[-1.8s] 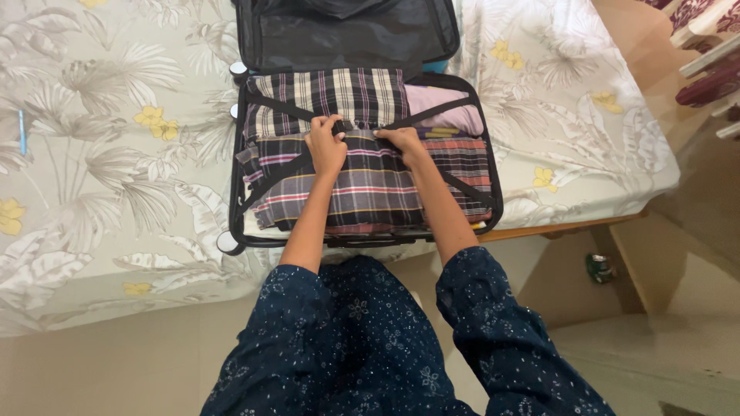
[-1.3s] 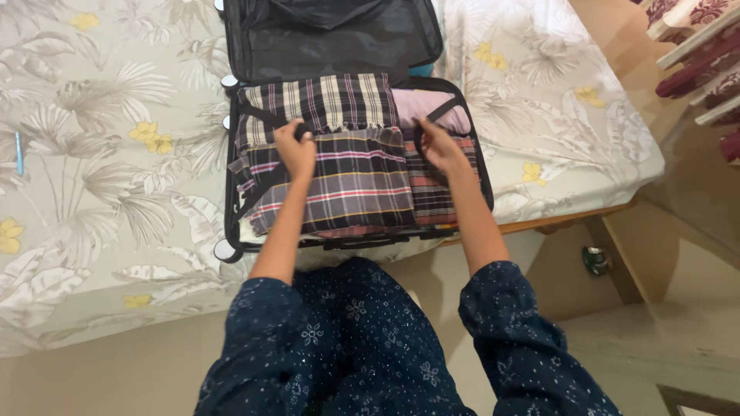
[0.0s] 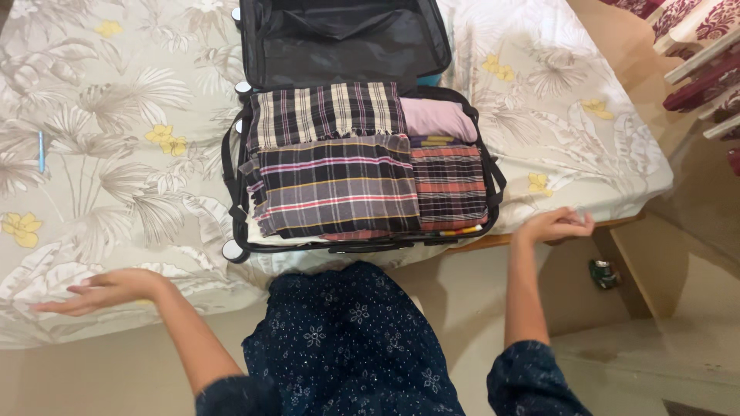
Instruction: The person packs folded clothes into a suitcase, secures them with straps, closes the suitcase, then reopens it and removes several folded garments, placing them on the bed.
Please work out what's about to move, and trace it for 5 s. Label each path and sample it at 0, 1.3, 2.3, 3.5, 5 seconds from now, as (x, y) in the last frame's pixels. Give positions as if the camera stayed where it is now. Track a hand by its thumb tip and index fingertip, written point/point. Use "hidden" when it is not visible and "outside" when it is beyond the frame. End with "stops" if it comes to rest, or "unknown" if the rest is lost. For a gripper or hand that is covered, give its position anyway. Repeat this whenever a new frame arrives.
left hand: (78, 282)/(26, 308) (335, 297)/(315, 261) (339, 296)/(314, 259) (260, 243)/(243, 244) (266, 247)/(249, 248)
right hand: (574, 209)/(594, 213) (355, 222)/(355, 220) (336, 212)/(337, 210) (327, 226)/(330, 235) (323, 208)/(333, 205)

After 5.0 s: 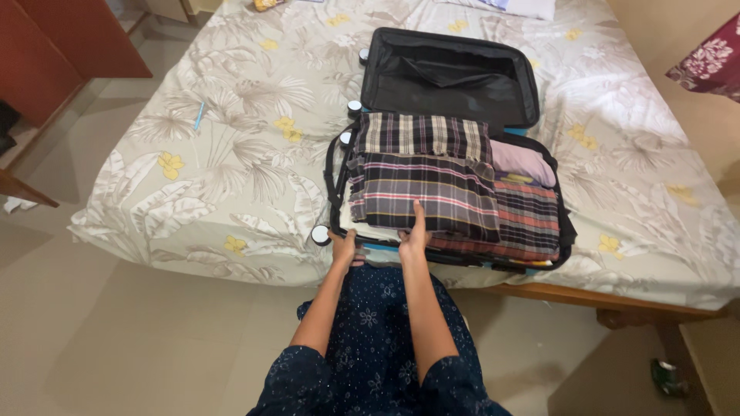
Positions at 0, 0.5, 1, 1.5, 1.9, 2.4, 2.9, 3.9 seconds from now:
grey and black plaid cloth with pink stripes: (424, 195) (437, 193) (425, 229) (374, 237) (312, 233) (268, 195) (283, 196) (284, 199)
left hand: (353, 229)/(336, 229) (352, 232)/(342, 248) (315, 254)/(362, 248) (334, 289)/(338, 278) (282, 282)/(290, 274) (251, 226)/(256, 222) (267, 217)/(237, 229) (305, 206)/(284, 187)
right hand: (415, 204)/(419, 209) (440, 217)/(450, 211) (456, 248)/(449, 235) (402, 254)/(406, 238) (367, 265)/(363, 247) (383, 259)/(375, 245) (382, 260)/(375, 248) (408, 254)/(403, 242)

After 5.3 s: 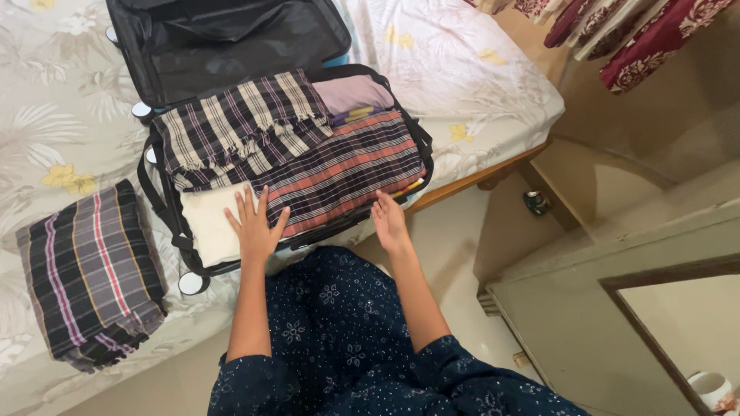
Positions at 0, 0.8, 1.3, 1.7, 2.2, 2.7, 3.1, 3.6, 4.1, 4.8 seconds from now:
salmon and navy plaid cloth: (341, 171) (341, 171) (340, 168) (343, 167) (354, 162) (373, 169) (391, 167) (327, 205) (218, 300) (146, 346)
left hand: (288, 212)/(265, 188) (289, 210)/(265, 189) (288, 210)/(264, 188) (275, 208)/(260, 186) (271, 208)/(256, 188) (247, 195)/(235, 175) (262, 167)/(286, 165) (236, 230)/(264, 216) (185, 359)/(220, 330) (94, 406)/(140, 372)
right hand: (384, 195)/(377, 190) (367, 174)/(369, 170) (356, 169)/(353, 165) (355, 166)/(374, 165) (364, 148)/(391, 141) (404, 162)/(417, 151) (420, 174)/(425, 156) (361, 190)/(351, 177) (230, 275)/(237, 249) (148, 309)/(175, 279)

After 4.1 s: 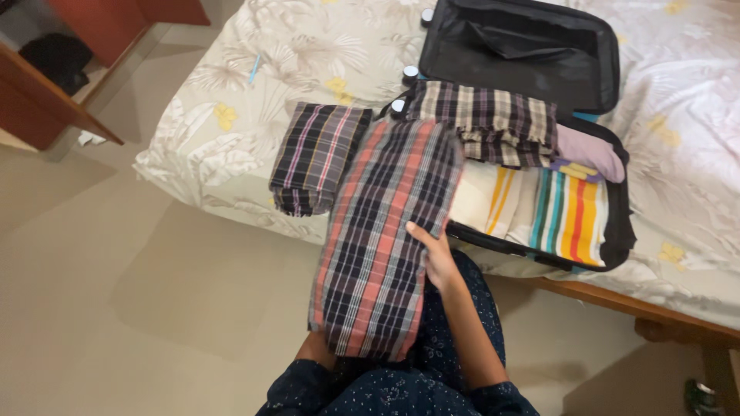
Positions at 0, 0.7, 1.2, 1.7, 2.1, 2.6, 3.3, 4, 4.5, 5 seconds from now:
salmon and navy plaid cloth: (385, 237) (318, 232) (323, 153) (324, 155) (318, 160) stops
left hand: (340, 257)/(364, 259) (275, 240)/(301, 244) (290, 167)/(278, 158) (308, 158)/(294, 136) (344, 190)/(313, 140) (342, 193)/(315, 141) (339, 192)/(312, 141) (337, 196)/(309, 144) (345, 188)/(311, 141) (471, 179)/(476, 144)
right hand: (411, 227)/(420, 214) (341, 209)/(359, 205) (346, 137)/(350, 133) (345, 136)/(376, 129) (318, 122)/(330, 96) (315, 141)/(319, 121) (348, 229)/(338, 201) (491, 187)/(484, 183) (469, 176)/(473, 172) (492, 186)/(476, 175)

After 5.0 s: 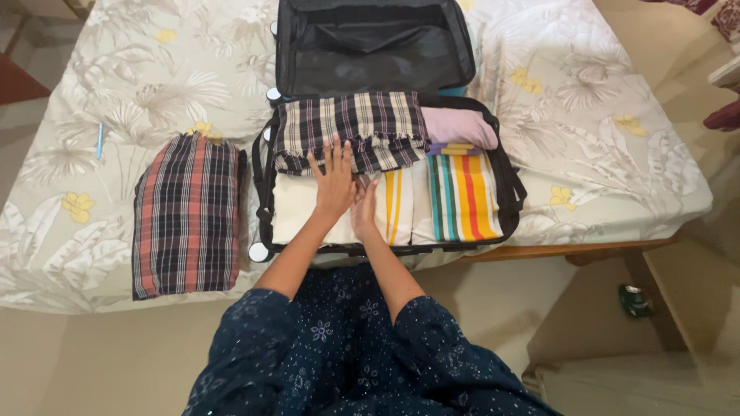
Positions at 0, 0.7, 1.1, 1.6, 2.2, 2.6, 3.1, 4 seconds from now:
left hand: (354, 179)/(343, 143) (352, 152)/(361, 125) (347, 135)/(356, 119) (358, 164)/(357, 146) (355, 141)/(358, 122) (338, 136)/(334, 119) (319, 139)/(316, 124) (371, 167)/(359, 161)
right hand: (377, 179)/(362, 170) (375, 178)/(365, 169) (373, 178)/(365, 169) (371, 177)/(363, 169) (371, 177)/(363, 168) (370, 177)/(364, 169) (371, 176)/(365, 168) (378, 174)/(347, 163)

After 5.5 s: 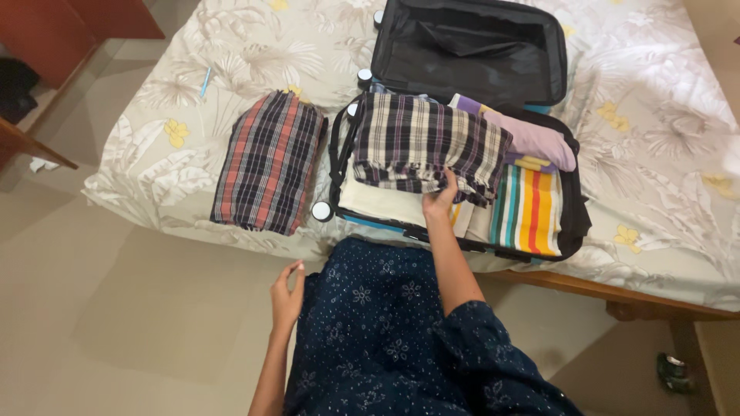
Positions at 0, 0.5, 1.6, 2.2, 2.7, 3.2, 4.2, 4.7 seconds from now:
cream and black fringed plaid cloth: (428, 144) (396, 159) (268, 155) (265, 150) (256, 151) stops
left hand: (301, 267)/(300, 262) (295, 242)/(306, 227) (245, 186)/(236, 185) (264, 168)/(201, 160) (290, 175)/(230, 144) (293, 178)/(235, 148) (285, 181)/(233, 148) (287, 184)/(231, 152)
right hand: (447, 167)/(445, 161) (431, 174)/(426, 173) (293, 130)/(303, 128) (296, 145)/(322, 124) (244, 132)/(257, 94) (249, 139)/(261, 113) (274, 170)/(276, 144) (406, 178)/(409, 175)

